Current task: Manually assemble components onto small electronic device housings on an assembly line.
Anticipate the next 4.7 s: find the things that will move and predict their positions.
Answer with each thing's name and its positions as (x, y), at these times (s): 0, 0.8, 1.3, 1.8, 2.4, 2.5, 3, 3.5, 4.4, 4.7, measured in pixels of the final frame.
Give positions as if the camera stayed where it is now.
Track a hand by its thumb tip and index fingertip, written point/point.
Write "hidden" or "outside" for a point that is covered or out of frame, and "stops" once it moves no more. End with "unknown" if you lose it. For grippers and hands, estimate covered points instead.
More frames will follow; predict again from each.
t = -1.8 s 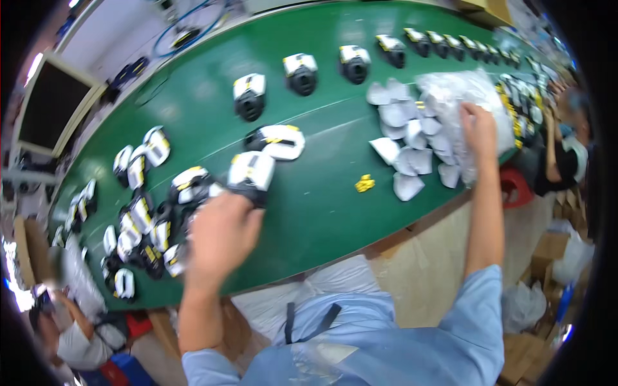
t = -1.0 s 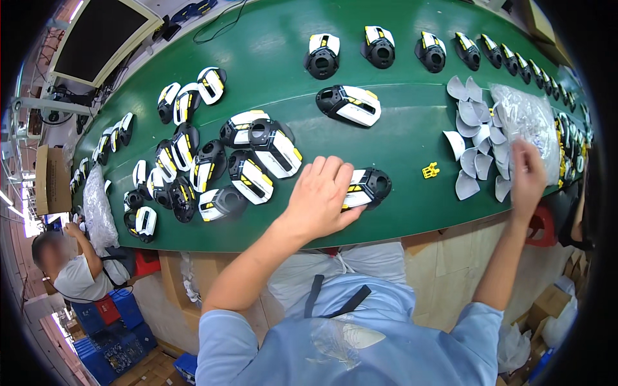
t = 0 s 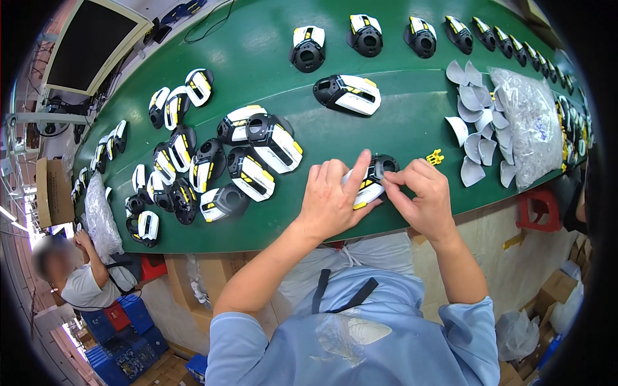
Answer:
white curved cap: (471, 174) (471, 174) (471, 174) (390, 198) (393, 184) (396, 179) (392, 180) (391, 178) (428, 163) (401, 179)
left hand: (374, 200)/(373, 153) (371, 198)/(376, 162) (367, 198)/(372, 160) (350, 195)/(369, 164) (352, 196)/(367, 166) (353, 195)/(368, 164) (354, 196)/(370, 165) stops
right hand: (388, 182)/(390, 177) (390, 205)/(382, 177) (460, 180)/(472, 169) (403, 195)/(394, 190) (382, 201)/(383, 165) (384, 199)/(390, 159) (381, 205)/(388, 164) (382, 201)/(389, 163) (414, 185)/(431, 133) (393, 198)/(404, 150)

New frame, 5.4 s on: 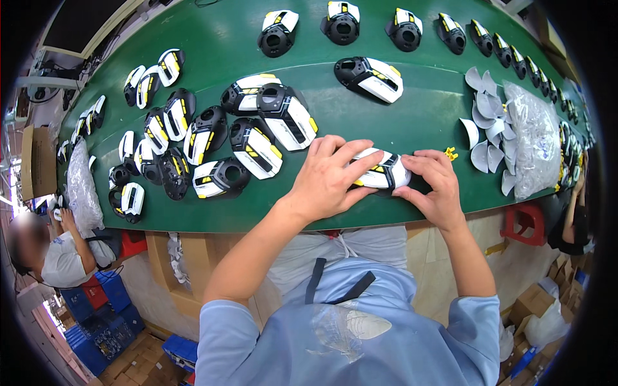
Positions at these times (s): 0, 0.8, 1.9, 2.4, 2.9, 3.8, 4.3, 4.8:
black, white and yellow housing: (377, 170) (377, 187) (378, 179) (376, 173) (202, 29) (180, 59) stops
black, white and yellow housing: (341, 22) (341, 22) (341, 22) (341, 22) (341, 22) (355, 148) (362, 165) (369, 174)
white curved cap: (400, 172) (394, 186) (395, 175) (393, 170) (210, 19) (188, 44) stops
left hand: (365, 189)/(380, 156) (391, 200)/(392, 168) (389, 195)/(384, 157) (389, 189)/(383, 154) (223, 26)/(202, 17) (383, 197)/(375, 171) (374, 191)/(370, 133) (373, 185)/(365, 138)
right hand: (398, 189)/(406, 157) (399, 199)/(398, 171) (487, 152)/(456, 185) (503, 139)/(472, 168) (434, 174)/(421, 193) unknown

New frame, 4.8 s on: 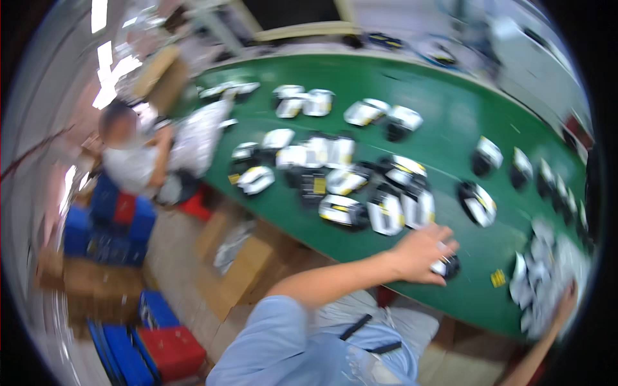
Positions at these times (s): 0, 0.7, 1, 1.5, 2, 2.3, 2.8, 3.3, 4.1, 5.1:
black, white and yellow housing: (441, 261) (439, 259) (435, 258) (430, 253) (422, 254) (442, 258) (435, 260) (450, 256) (432, 259) (435, 256)
white curved cap: (517, 292) (517, 292) (517, 292) (517, 292) (509, 271) (487, 263) (463, 248) (476, 255) (454, 261) (443, 262)
left hand: (427, 275)/(438, 238) (425, 274)/(443, 256) (422, 275)/(438, 261) (421, 268)/(436, 249) (411, 266)/(425, 249) (429, 271)/(444, 249) (429, 272)/(443, 247) (459, 265)/(455, 264) (424, 274)/(443, 242) (437, 275)/(448, 247)

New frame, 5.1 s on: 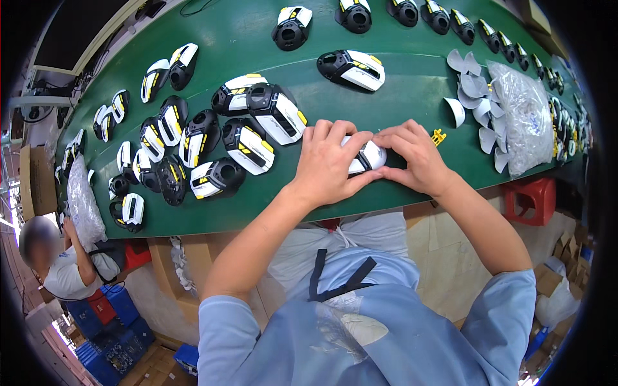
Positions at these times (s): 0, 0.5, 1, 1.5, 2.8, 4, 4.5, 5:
black, white and yellow housing: (359, 154) (364, 154) (361, 161) (361, 161) (177, 53) stops
black, white and yellow housing: (354, 14) (354, 14) (354, 14) (354, 14) (323, 11) (327, 42) (374, 144) (383, 161)
white curved cap: (376, 154) (380, 153) hidden hidden (184, 38) stops
left hand: (376, 173)/(370, 136) (379, 175)/(371, 134) (377, 181)/(373, 146) (378, 172)/(365, 132) (332, 35)/(318, 20) (320, 81)/(305, 76) (349, 158)/(383, 137) (387, 177)/(374, 139)
right hand: (382, 170)/(377, 140) (388, 167)/(382, 143) (382, 131)/(388, 155) (372, 125)/(369, 149) (527, 339)/(501, 330) (471, 126)/(474, 116) (509, 102)/(512, 98) unknown

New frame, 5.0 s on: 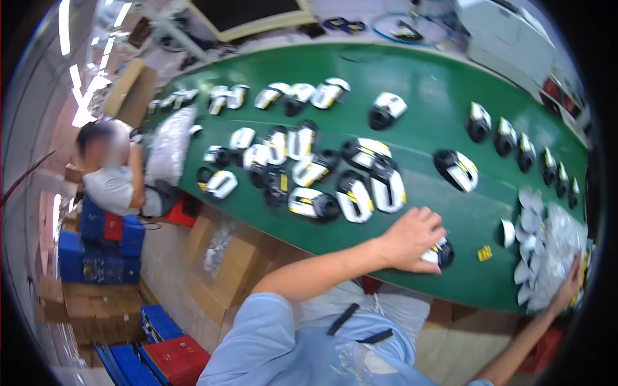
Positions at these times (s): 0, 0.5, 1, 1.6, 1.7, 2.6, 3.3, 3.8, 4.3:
small clear plastic insert: hidden (442, 241) (435, 237) (431, 249) (433, 248) (432, 252) (435, 255) hidden hidden
left hand: (429, 265)/(433, 231) (427, 260)/(435, 225) (418, 263)/(434, 247) (417, 267)/(434, 236) (417, 267)/(434, 235) (421, 266)/(435, 238) (424, 266)/(438, 243) (422, 262)/(436, 238) (420, 262)/(434, 230)

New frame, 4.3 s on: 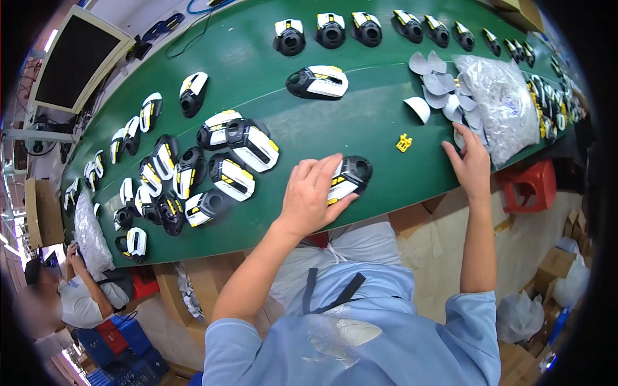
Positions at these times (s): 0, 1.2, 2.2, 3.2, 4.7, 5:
white curved cap: (461, 138) hidden (365, 177) (362, 180) (359, 170) (366, 168)
left hand: (349, 194)/(340, 156) (346, 197)/(342, 162) (347, 202)/(345, 159) (362, 200)/(356, 163) (360, 190)/(337, 152) (364, 189)/(341, 150)
right hand: (448, 140)/(455, 122) (381, 187)/(378, 180) (368, 193)/(359, 163) (372, 194)/(364, 167) (359, 119)/(338, 54) (310, 141)/(304, 74)

